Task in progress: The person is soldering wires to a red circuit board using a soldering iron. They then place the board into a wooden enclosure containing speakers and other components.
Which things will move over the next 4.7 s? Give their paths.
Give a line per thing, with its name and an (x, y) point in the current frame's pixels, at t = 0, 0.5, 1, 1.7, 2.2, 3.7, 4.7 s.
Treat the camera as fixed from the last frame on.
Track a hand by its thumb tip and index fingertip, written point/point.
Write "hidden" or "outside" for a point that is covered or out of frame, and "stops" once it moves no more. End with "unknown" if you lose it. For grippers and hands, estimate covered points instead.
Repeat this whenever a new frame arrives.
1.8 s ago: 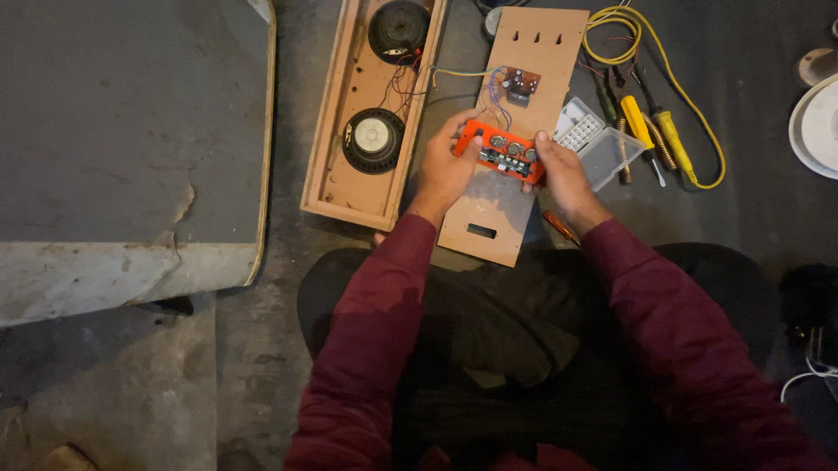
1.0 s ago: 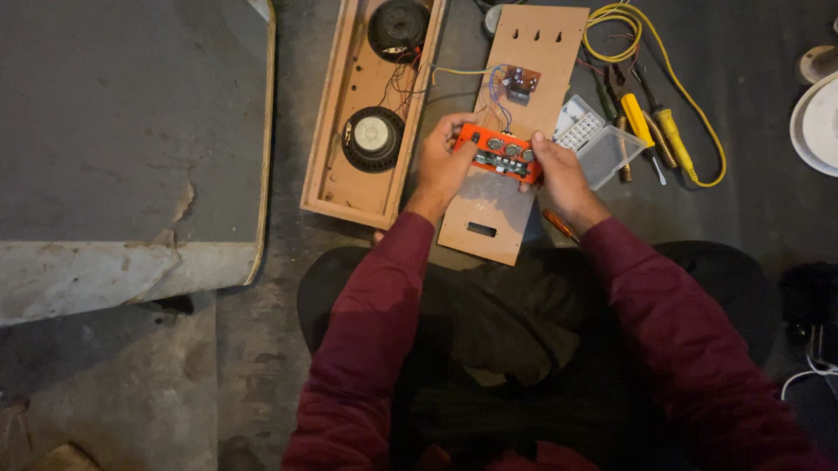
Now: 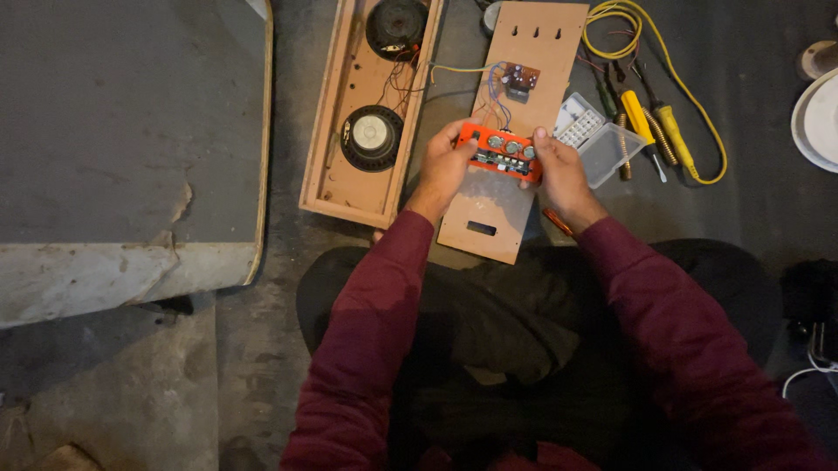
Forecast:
orange audio control panel with circuit board: (500, 153) (500, 152) (482, 163) (475, 177) (480, 156) (484, 159) (490, 164)
small orange-handled screwdriver: (558, 221) (558, 221) (554, 190) (548, 142) (499, 158) (494, 153) (505, 150)
left hand: (474, 141)/(480, 122) (475, 149)/(471, 123) (473, 142)/(472, 128) (470, 144)/(471, 135) (454, 133)/(458, 121) (454, 141)/(462, 122) (464, 138)/(470, 122)
right hand: (542, 131)/(519, 156) (542, 127)/(515, 154) (547, 220)/(558, 209) (568, 120)/(552, 128) (512, 159)/(516, 163) (507, 159)/(504, 153) (518, 159)/(516, 151)

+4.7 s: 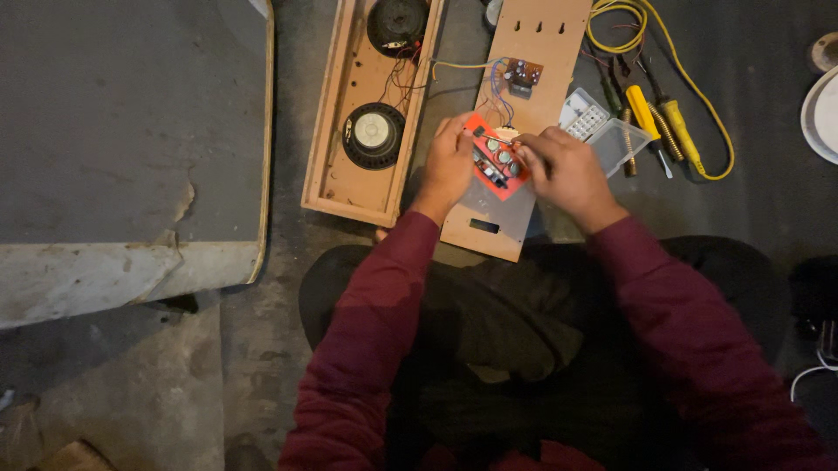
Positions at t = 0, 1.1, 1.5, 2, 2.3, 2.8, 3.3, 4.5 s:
small orange-handled screwdriver: (508, 143) (513, 146) (496, 150) (510, 144) (513, 146) (509, 139) (507, 137) (525, 132)
left hand: (466, 131)/(473, 115) (472, 140)/(485, 118) (462, 137)/(466, 115) (471, 137)/(482, 117) (472, 140)/(485, 118) (469, 129)/(477, 113) (468, 128)/(478, 115) (514, 163)/(502, 130)

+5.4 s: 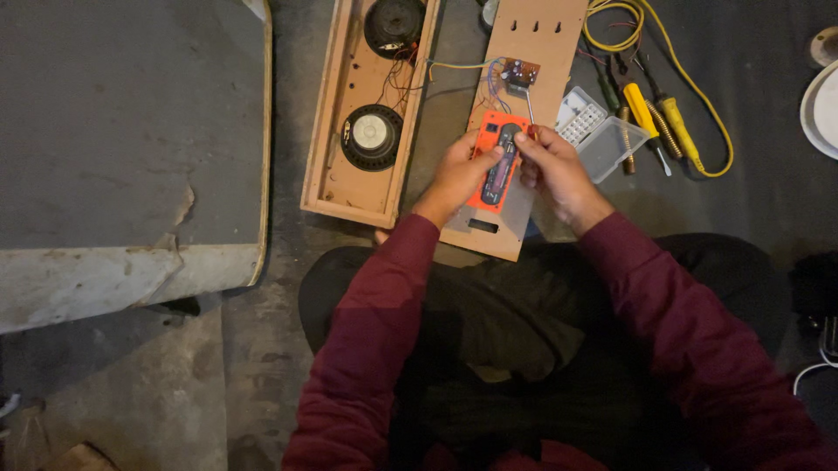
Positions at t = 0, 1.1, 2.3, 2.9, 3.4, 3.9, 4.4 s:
orange audio control panel with circuit board: (498, 161) (540, 145) (564, 172) (547, 193) (550, 193) (539, 200) (528, 232)
wooden back panel with amplifier board: (515, 124) (515, 124) (515, 124) (515, 124) (515, 128) (491, 98) (459, 107)
wooden speaker enclosure with two speakers: (375, 88) (369, 89) (398, 91) (379, 77) stops
small orange-handled screwdriver: (533, 123) (573, 114) hidden (538, 148) (540, 139) (511, 135) hidden
left hand: (499, 150)/(502, 137) (409, 135)/(393, 105) (364, 113)/(327, 80) (404, 113)/(402, 93) (488, 178)/(480, 155) (483, 182)/(465, 154) (445, 164)/(425, 146)
right hand: (523, 136)/(523, 149) (559, 121)/(548, 127) (559, 129)/(547, 141) (527, 152)/(543, 151) (539, 149)/(536, 155) (517, 147)/(507, 141) (528, 181)/(543, 174)

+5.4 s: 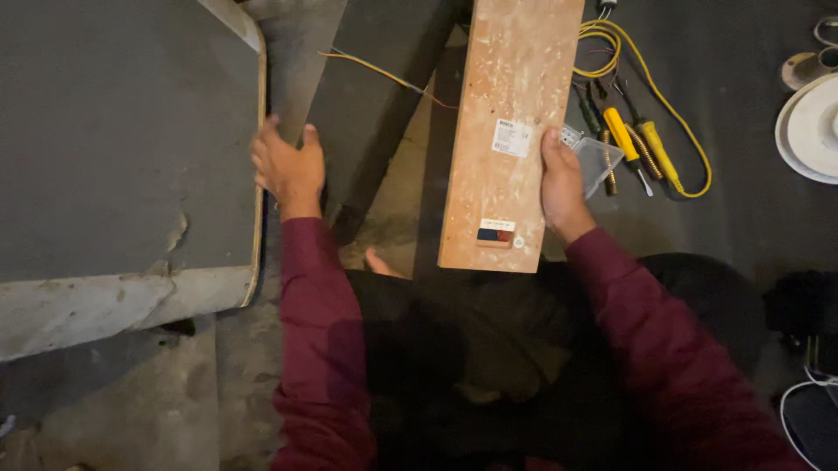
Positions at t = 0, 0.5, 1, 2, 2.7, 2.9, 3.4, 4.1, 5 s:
wooden back panel with amplifier board: (511, 120) (544, 114) (538, 112) (531, 122) (530, 114) (530, 116) (519, 120) (534, 90) (529, 103)
wooden speaker enclosure with two speakers: (369, 99) (416, 111) (424, 126) (433, 126) stops
black and red speaker terminal block: hidden (409, 81) (409, 81) (418, 90) (401, 96) (383, 108) (436, 198) (477, 185) (470, 190)
left hand: (310, 126)/(268, 114) (428, 199)/(392, 162) (434, 183)/(430, 184) (430, 103)/(396, 90) (414, 104)/(407, 103) (397, 107)/(384, 122) (447, 216)/(457, 196) (458, 185)/(462, 170) (459, 191)/(468, 177)
right hand: (551, 132)/(517, 140) (584, 113)/(548, 112) (577, 111)/(544, 113) (565, 110)/(531, 115) (566, 103)/(534, 104) (567, 106)/(533, 107) (559, 112)/(527, 113) (580, 93)/(544, 79) (571, 107)/(543, 95)

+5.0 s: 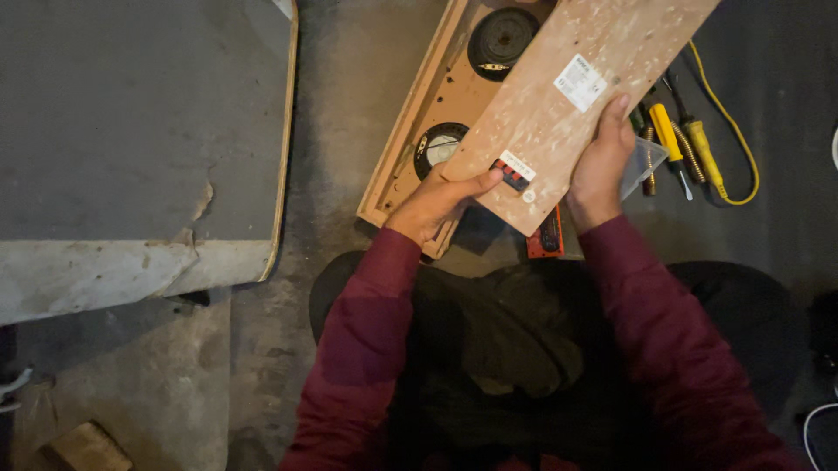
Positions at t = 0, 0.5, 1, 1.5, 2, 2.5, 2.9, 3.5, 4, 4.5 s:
wooden back panel with amplifier board: (576, 86) (573, 87) (571, 86) (522, 95) (486, 104) (421, 77) (440, 62) (499, 83) (493, 80) (485, 81)
black and red speaker terminal block: (511, 177) (508, 174) (505, 173) (458, 202) (423, 215) (382, 216) (402, 199) (420, 197) (420, 193) (414, 192)
left hand: (496, 177)/(503, 161) (495, 178)/(501, 157) (495, 180)/(495, 153) (418, 199)/(418, 183) (386, 222)/(409, 192) (367, 206)/(371, 173) (384, 185)/(385, 153) (411, 178)/(415, 168) (404, 174)/(413, 165) (390, 164)/(402, 165)
right hand: (628, 98)/(596, 80) (623, 101)/(591, 84) (624, 99)/(589, 83) (559, 116)/(532, 104) (507, 142)/(494, 124) (456, 116)/(448, 88) (479, 95)/(468, 69) (502, 130)/(495, 115) (511, 142)/(511, 164) (532, 129)/(540, 114)

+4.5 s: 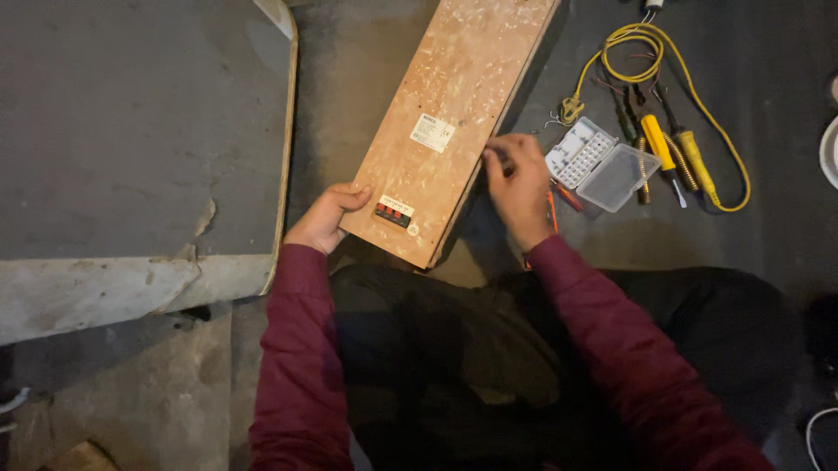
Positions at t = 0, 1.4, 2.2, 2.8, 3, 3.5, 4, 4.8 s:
wooden back panel with amplifier board: (449, 115) (469, 120) stops
black and red speaker terminal block: (392, 215) (413, 225) (412, 220) (413, 223) (414, 222) hidden hidden hidden
left hand: (368, 190)/(380, 191) (391, 191)/(407, 201) (397, 192)/(402, 197) (402, 198)/(406, 201) (402, 199)/(401, 207) (404, 201)/(402, 199) (406, 197)/(408, 196) (401, 192)/(389, 166)
right hand: (490, 155)/(495, 141) (404, 252)/(403, 203) (411, 264)/(395, 205) (414, 272)/(400, 204) (416, 269)/(404, 206) (402, 258)/(397, 219) (411, 264)/(406, 220) (413, 264)/(406, 231)

